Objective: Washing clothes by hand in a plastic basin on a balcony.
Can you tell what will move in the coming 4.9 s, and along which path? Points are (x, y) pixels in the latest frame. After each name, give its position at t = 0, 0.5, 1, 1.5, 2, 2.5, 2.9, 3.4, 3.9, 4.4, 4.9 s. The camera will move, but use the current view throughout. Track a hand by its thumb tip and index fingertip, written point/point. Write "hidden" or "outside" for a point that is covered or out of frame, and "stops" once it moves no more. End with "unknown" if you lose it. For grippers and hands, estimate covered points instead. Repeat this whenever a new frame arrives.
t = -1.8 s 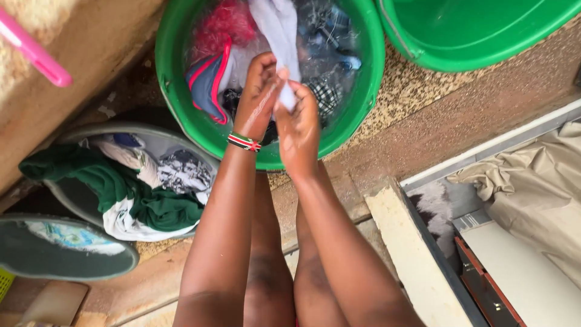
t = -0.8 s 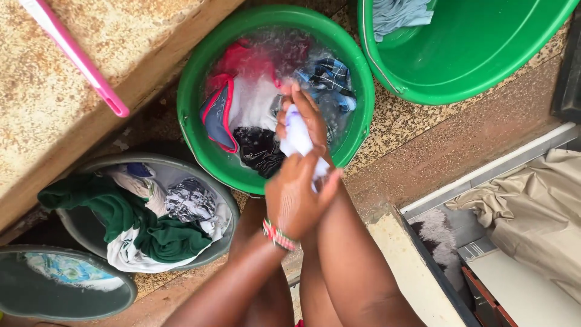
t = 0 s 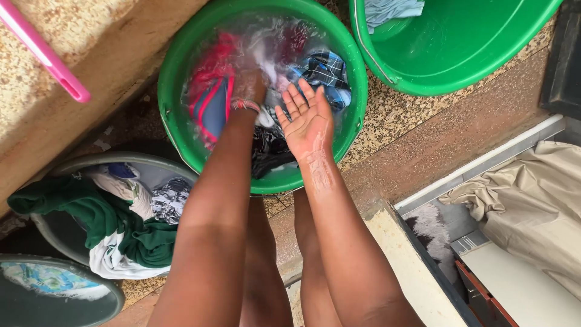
white sock with purple print: (265, 77) (283, 101) (314, 96) (314, 97) (420, 89) (511, 69) hidden hidden hidden hidden (471, 44)
plain white sock: (296, 112) (296, 112) (296, 112) (296, 112) (296, 112) (296, 112) (296, 112) (296, 112) (296, 112) (301, 91) (352, 118)
left hand: (257, 70)/(245, 47) (267, 74)/(266, 72) (300, 94)/(297, 77) (293, 71)/(304, 91) (368, 78)/(373, 59) (424, 54)/(408, 22) (404, 43)/(399, 27) (263, 102)/(261, 98) (311, 110)/(303, 95) (284, 107)/(269, 79) (304, 162)/(295, 149)
right hand: (323, 89)/(300, 79) (288, 89)/(278, 72) (330, 78)/(300, 60) (317, 81)/(296, 79) (388, 107)/(365, 84) (395, 119)/(373, 92) (395, 112)/(372, 87) (362, 111)/(351, 103) (343, 116)/(341, 112) (318, 121)/(319, 112) (293, 116)/(281, 115)

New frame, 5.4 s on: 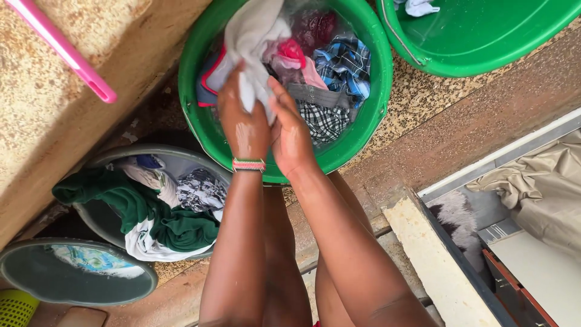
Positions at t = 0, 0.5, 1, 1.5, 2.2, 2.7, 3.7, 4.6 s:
plain white sock: (253, 50) (291, 124) (294, 120) (315, 85) (317, 133) (308, 91) (318, 139) (324, 119)
left hand: (253, 104)/(234, 63) (342, 142)/(325, 142) (249, 63)/(250, 79) (279, 111)/(268, 90) (245, 126)/(272, 127) (258, 114)/(289, 105) (291, 175)/(303, 170) (303, 141)/(288, 124)
right hand: (268, 104)/(268, 79) (280, 103)/(277, 83) (307, 108)/(295, 97) (330, 110)/(346, 102) (324, 99)/(290, 93) (281, 111)/(298, 89) (296, 114)/(285, 109) (314, 93)/(314, 95)

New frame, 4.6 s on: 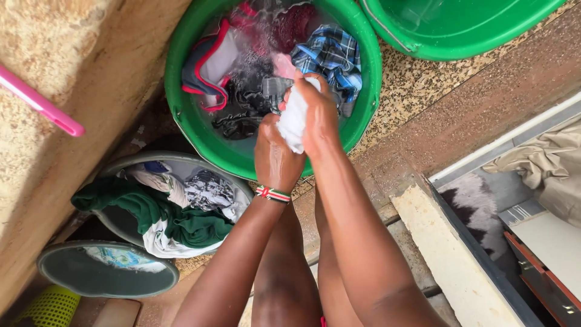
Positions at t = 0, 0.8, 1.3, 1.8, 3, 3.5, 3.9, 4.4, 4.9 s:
plain white sock: (295, 115) (373, 50) hidden hidden hidden hidden hidden hidden hidden
red underwear with blue-grey panel: (213, 64) (213, 64) (213, 64) (234, 56) (244, 36) (259, 88) (280, 107) (281, 76) (272, 39)
left hand: (296, 132)/(277, 116) (372, 63)/(353, 42) (331, 50)/(335, 40) (211, 90)/(198, 67) (284, 60)/(239, 39) (283, 142)/(291, 110) (293, 102)/(287, 92) (267, 110)/(249, 84) (255, 58)/(243, 40)
right hand: (300, 78)/(303, 79) (389, 93)/(394, 61) (368, 103)/(367, 78) (309, 93)/(297, 87) (301, 89)/(304, 75) (298, 62)/(273, 55) (297, 75)/(287, 73) (345, 87)/(330, 84) (278, 100)/(275, 89)

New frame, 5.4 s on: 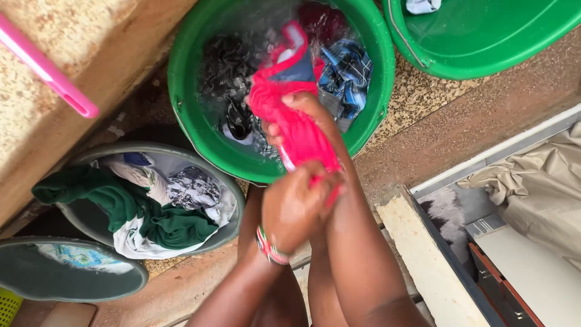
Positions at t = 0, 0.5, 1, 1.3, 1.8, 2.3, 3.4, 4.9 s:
red underwear with blue-grey panel: (295, 114) (310, 84) (282, 46) (266, 81) (283, 147) (276, 129) (303, 163) (436, 53)
left hand: (334, 184)/(324, 182) (297, 137)/(284, 102) (270, 45)/(256, 25) (247, 83)/(242, 59) (265, 161)/(271, 136) (287, 173)/(275, 131) (287, 198)/(332, 185) outside/(377, 9)
right hand: (291, 94)/(262, 92) (319, 99)/(317, 87) (293, 97)/(277, 98) (320, 83)/(253, 88) (310, 99)/(252, 93) (296, 91)/(287, 95) (312, 112)/(299, 147) (453, 126)/(428, 86)

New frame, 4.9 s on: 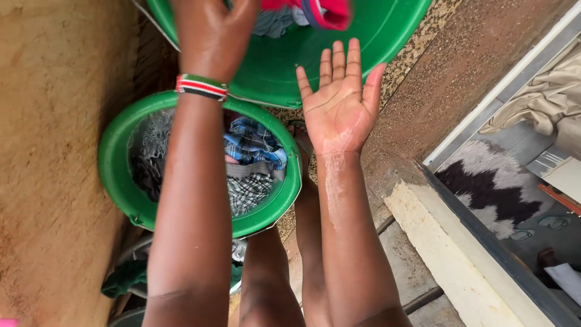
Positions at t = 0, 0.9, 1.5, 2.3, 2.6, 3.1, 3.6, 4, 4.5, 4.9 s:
red underwear with blue-grey panel: (307, 11) hidden hidden hidden outside outside hidden hidden hidden hidden
black garment with white label: (151, 163) (151, 163) (135, 90) (65, 118) (120, 175) (128, 130) (163, 70) (102, 150) (93, 159) (106, 181)
left hand: outside (200, 144)/(171, 132) (201, 86)/(194, 90) (186, 109)/(163, 83) (240, 169)/(225, 149) (169, 97)/(168, 84) (190, 87)/(183, 82) (164, 118)/(175, 96) (196, 136)/(212, 131) (235, 180)/(240, 180)
right hand: (388, 70)/(353, 36) (248, 126)/(249, 120) (244, 119)/(248, 109) (207, 92)/(203, 88) (203, 105)/(192, 93) (237, 85)/(233, 73) (212, 99)/(202, 82) (187, 112)/(182, 105) (188, 114)/(185, 84) (169, 158)/(168, 159)

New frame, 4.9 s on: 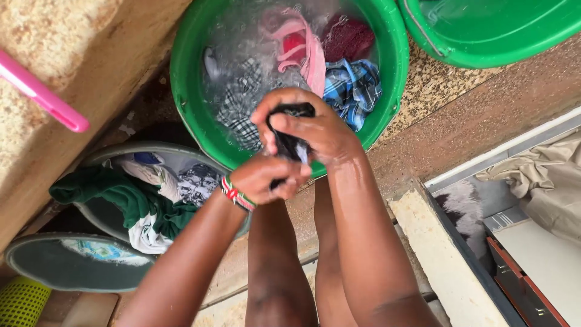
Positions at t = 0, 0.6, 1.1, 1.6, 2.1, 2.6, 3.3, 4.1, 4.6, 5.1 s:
black garment with white label: (289, 134) (295, 117) (329, 108) (434, 61) hidden hidden hidden hidden hidden hidden
black-and-white checked boxers with grey waistband: (241, 107) (241, 107) (241, 107) (241, 107) (241, 107) (241, 107) (268, 114) (226, 65) (229, 67) (245, 116)
left hand: (299, 169)/(301, 170) (297, 122)/(283, 112) (320, 126)/(302, 104) (423, 31)/(397, 23) (268, 23)/(266, 19) (263, 88)/(226, 73) (235, 85)/(220, 71) (248, 77)/(252, 68) (256, 116)/(232, 91) (262, 160)/(265, 132)
right hand: (283, 126)/(267, 125) (328, 72)/(318, 95) (381, 85)/(351, 86) (451, 103)/(436, 73) (398, 94)/(388, 67) (294, 104)/(287, 99) (320, 107)/(325, 93) (284, 130)/(285, 95) (297, 119)/(293, 113) (277, 103)/(267, 109)

